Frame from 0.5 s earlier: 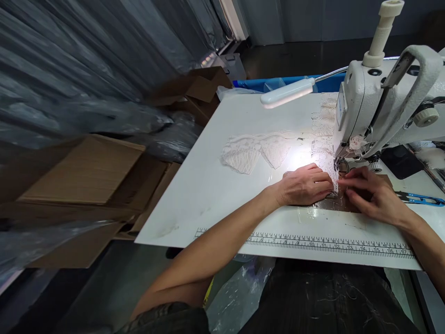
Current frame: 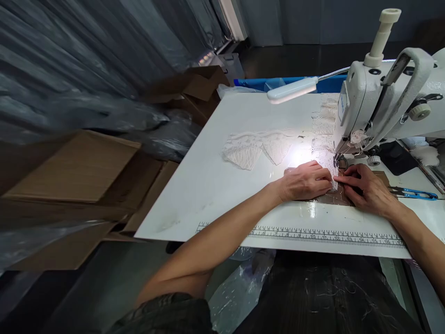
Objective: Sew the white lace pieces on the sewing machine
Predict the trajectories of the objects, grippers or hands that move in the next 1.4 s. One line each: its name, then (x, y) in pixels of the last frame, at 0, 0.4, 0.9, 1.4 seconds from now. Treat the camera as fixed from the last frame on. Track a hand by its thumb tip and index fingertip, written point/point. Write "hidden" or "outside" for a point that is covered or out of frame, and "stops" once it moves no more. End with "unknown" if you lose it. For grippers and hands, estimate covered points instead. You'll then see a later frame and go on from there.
white lace piece: (330, 169) (329, 166) (327, 160) (327, 156)
left hand: (330, 184)/(325, 188) (329, 192)/(325, 189) (328, 191)/(328, 183) (329, 188)/(329, 177)

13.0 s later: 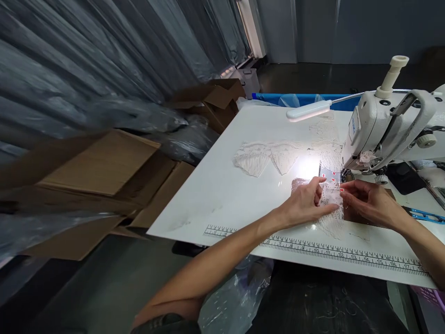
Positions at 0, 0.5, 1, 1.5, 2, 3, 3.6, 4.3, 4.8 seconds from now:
left hand: (337, 208)/(328, 181) (327, 201)/(325, 181) (325, 198)/(322, 183) (322, 198)/(322, 183) (327, 201)/(320, 180) (328, 192)/(327, 189) (336, 194)/(336, 185) (335, 192)/(339, 182) (336, 191)/(337, 188)
right hand: (336, 194)/(336, 191) (345, 197)/(335, 187) (349, 200)/(335, 192) (350, 207)/(335, 200) (349, 211)/(334, 206) (349, 212)/(333, 205) (349, 204)/(336, 197) stops

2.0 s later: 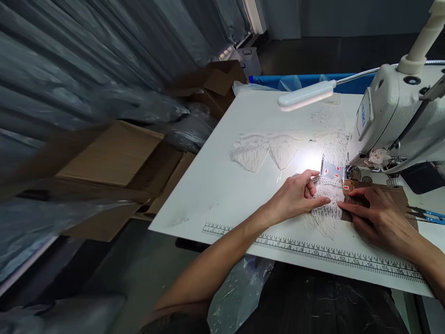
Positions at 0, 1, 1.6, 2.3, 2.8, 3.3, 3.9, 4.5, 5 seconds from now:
white lace piece: (328, 203) (330, 207) (335, 197) (336, 195) (336, 198) (338, 195) (341, 186) (341, 185) (338, 181)
left hand: (329, 201)/(322, 176) (331, 192)/(330, 187) (341, 193)/(340, 182) (339, 191)/(344, 178) (340, 189)/(341, 185) (340, 192)/(341, 185) (342, 180)/(342, 171) (336, 184)/(339, 179) (340, 192)/(335, 195)
right hand: (354, 212)/(337, 205) (353, 212)/(337, 204) (354, 203)/(340, 195) (355, 201)/(341, 193) (355, 200)/(342, 193) (353, 197)/(342, 188) (353, 195)/(343, 185) (361, 196)/(350, 179) (342, 208)/(346, 200)

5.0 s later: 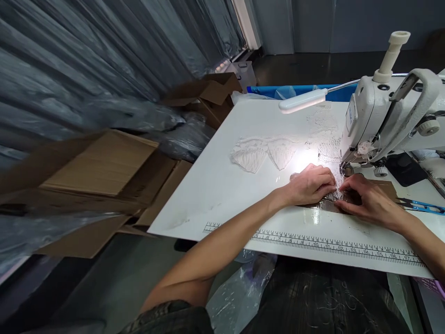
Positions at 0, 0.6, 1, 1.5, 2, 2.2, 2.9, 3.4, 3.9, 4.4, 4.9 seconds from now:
white lace piece: (333, 177) (336, 175) (336, 174) (335, 176) (333, 175) (334, 173) (330, 165) (330, 161) (329, 157) (326, 152) (326, 145)
left hand: (335, 187)/(331, 190) (335, 180)/(334, 184) (335, 189)/(335, 193) (336, 194)/(335, 197) (334, 197)/(332, 198) (334, 205)/(329, 199) (335, 199)/(331, 192) (334, 197)/(336, 183) (335, 192)/(336, 180) (336, 193)/(337, 172) (338, 183)/(338, 167)
right hand: (338, 200)/(341, 194) (346, 196)/(332, 189) (347, 203)/(336, 199) (352, 188)/(341, 181) (352, 191)/(339, 185) (350, 192)/(338, 188) (348, 187)/(339, 179) (350, 189)/(339, 182) (348, 188)/(339, 178) (360, 168)/(355, 181) (353, 187)/(348, 178)

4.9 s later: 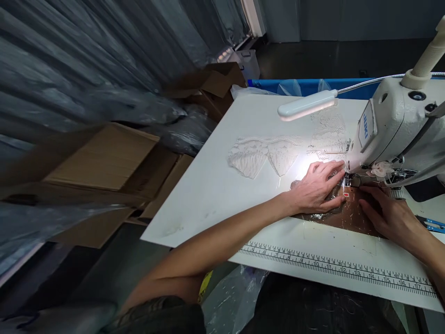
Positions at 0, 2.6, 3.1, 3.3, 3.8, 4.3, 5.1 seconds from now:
white lace piece: hidden (360, 269) (352, 206) (356, 211) (361, 215) (330, 209) (326, 206)
left hand: (344, 195)/(345, 175) (342, 281)/(367, 250) (319, 194)/(329, 184) (334, 225)/(339, 217) (338, 225)/(339, 215) (330, 211)/(322, 186) (321, 198)/(317, 174)
right hand: (361, 200)/(356, 187) (380, 282)/(376, 278) (374, 194)/(385, 205) (376, 192)/(379, 197) (376, 210)/(388, 208) (347, 200)/(340, 193) (356, 196)/(345, 183)

